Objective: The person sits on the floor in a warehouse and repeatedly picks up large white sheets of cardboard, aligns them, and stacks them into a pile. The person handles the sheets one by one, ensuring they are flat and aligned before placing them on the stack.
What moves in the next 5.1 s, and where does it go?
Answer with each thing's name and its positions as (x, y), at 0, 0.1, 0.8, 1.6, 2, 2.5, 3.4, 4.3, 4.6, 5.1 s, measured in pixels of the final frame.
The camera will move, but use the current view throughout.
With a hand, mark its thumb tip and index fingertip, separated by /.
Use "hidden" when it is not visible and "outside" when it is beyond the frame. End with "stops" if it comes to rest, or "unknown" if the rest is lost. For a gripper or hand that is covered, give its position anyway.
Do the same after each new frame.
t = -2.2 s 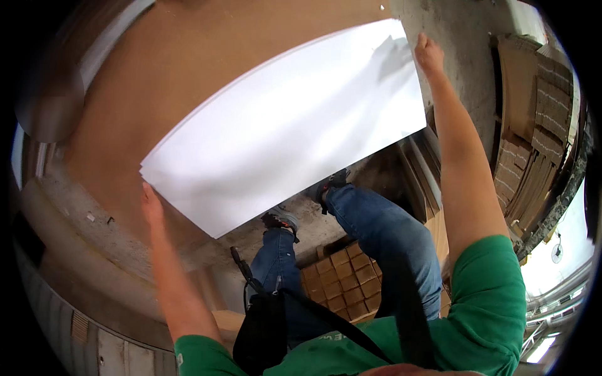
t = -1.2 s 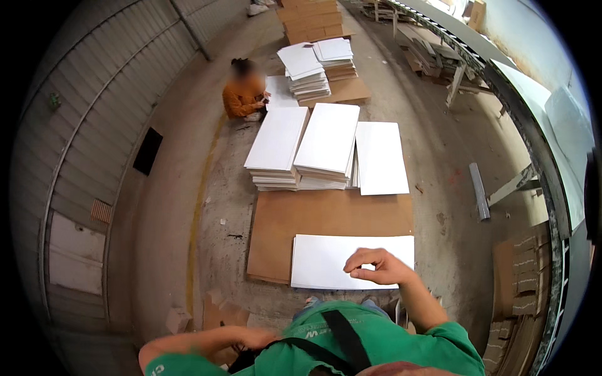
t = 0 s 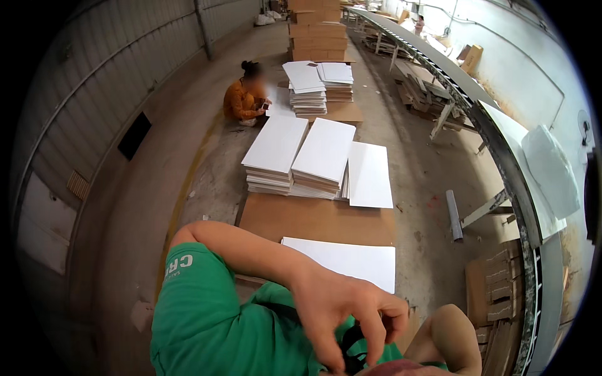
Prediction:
left hand: (356, 366)/(373, 360) (362, 372)/(373, 365) (353, 289)/(356, 281) (348, 283)/(346, 285) (362, 326)/(358, 328) (303, 334)/(306, 329) stops
right hand: outside outside (384, 349)/(387, 341) (348, 354)/(346, 355) (369, 349)/(367, 349) (374, 337)/(369, 337) (375, 337)/(372, 336) (376, 335)/(372, 335) (376, 335)/(371, 335) (367, 340)/(360, 340)

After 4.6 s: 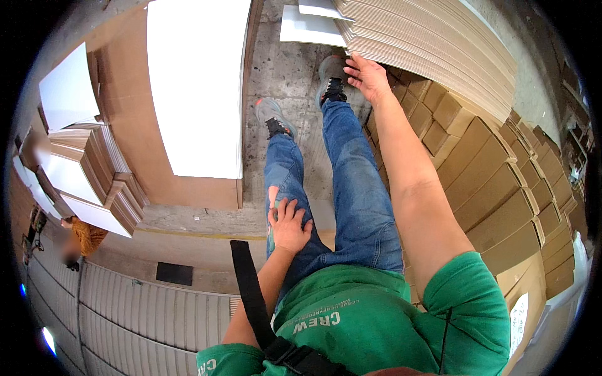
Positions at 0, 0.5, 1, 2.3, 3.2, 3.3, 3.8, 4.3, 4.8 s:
stack of large white cardboard sheets: (197, 80) (197, 80) (197, 80) (192, 99) (199, 112) (199, 121) (212, 213) (169, 301) (200, 258)
left hand: (309, 223)/(303, 212) (307, 220)/(301, 210) (248, 194)/(249, 191) (223, 174)/(234, 170) (225, 189)/(245, 180) (225, 196)/(245, 188) (248, 263)/(262, 247) (227, 314)/(226, 292) (253, 293)/(268, 273)
right hand: (354, 54)/(351, 59) (358, 79)/(352, 86) (312, 72)/(322, 69) outside outside outside outside unknown

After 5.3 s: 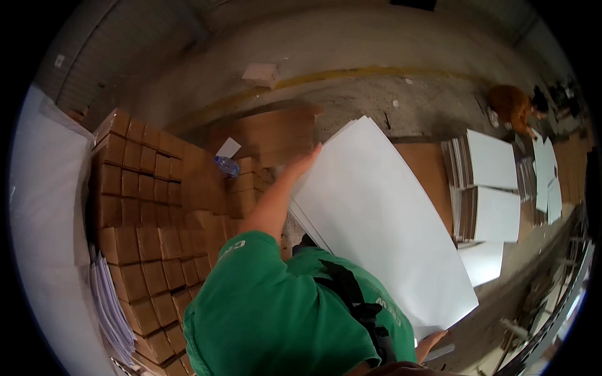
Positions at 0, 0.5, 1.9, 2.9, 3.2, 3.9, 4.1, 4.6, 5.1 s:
stack of large white cardboard sheets: (386, 226) (367, 193) (362, 210) (332, 213) (296, 213) (255, 215) (264, 215) stops
left hand: (320, 145)/(311, 154) (264, 140)/(266, 150) (290, 217)/(292, 224) (339, 226)/(324, 216) (303, 257)/(278, 235) (239, 250)/(231, 233) (279, 296)/(275, 292) (281, 302)/(281, 303) (286, 16)/(293, 13)
right hand: (443, 325)/(442, 327) (475, 269)/(478, 274) (429, 179)/(437, 183) (344, 216)/(360, 216) (282, 230)/(296, 229) (358, 224)/(361, 227) (384, 228)/(386, 230) (372, 175)/(369, 178) (450, 5)/(441, 9)

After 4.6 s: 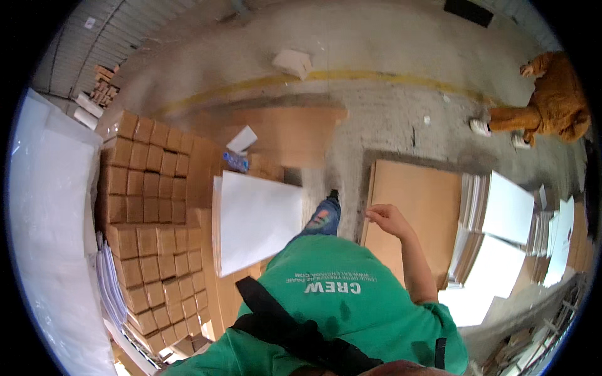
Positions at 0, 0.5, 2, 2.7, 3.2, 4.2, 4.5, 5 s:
left hand: (259, 311)/(260, 310) (274, 48)/(282, 44) outside (328, 45)/(331, 52) (310, 44)/(315, 42) (335, 107)/(338, 108) (328, 115)/(334, 122) (347, 109)/(349, 112)
right hand: (370, 213)/(367, 214) (508, 68)/(492, 74) outside (290, 26)/(293, 28) (259, 33)/(262, 31) (280, 118)/(279, 119) (260, 126)/(262, 129) (227, 125)/(225, 131)

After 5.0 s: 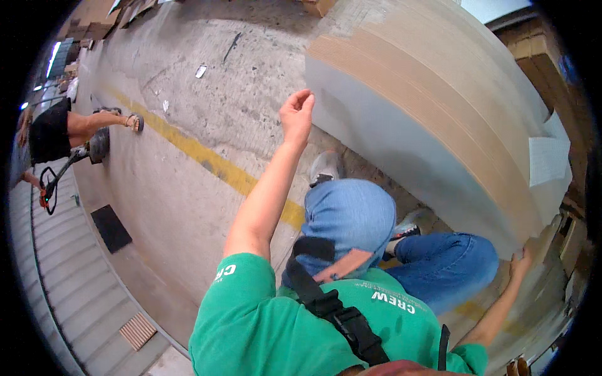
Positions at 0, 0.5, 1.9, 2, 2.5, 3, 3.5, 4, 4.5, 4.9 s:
bunch of brown-edged white cardboard sheets: (419, 143) (415, 151) (396, 134) (397, 134) (391, 125) (391, 119) (393, 118) (396, 118) stops
left hand: (311, 96)/(309, 91) (317, 55)/(317, 58) (316, 53)/(315, 58) (315, 53)/(313, 57) (309, 58)/(306, 59) (317, 44)/(317, 49) (307, 49)/(307, 50) (318, 44)/(317, 48) stops
right hand: (517, 255)/(524, 247) (515, 295)/(520, 290) (459, 219)/(470, 190) (461, 216)/(471, 190) (459, 211)/(463, 200) (463, 203)/(465, 189) (461, 205)/(463, 191) stops

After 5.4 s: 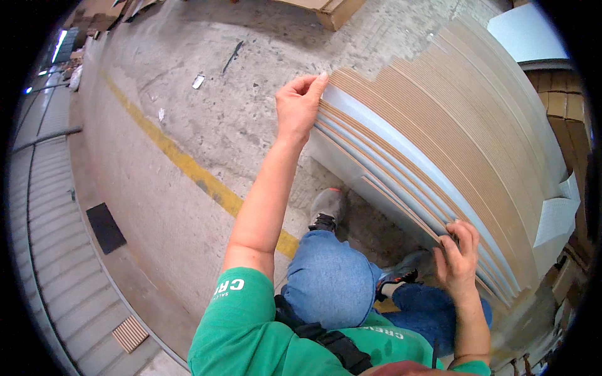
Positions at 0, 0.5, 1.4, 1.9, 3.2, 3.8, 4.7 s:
right hand: (441, 250)/(446, 239) (440, 252)/(444, 241) (439, 253)/(444, 240) (438, 253)/(444, 243) (432, 261)/(437, 249) (436, 255)/(444, 241) (434, 259)/(441, 245)

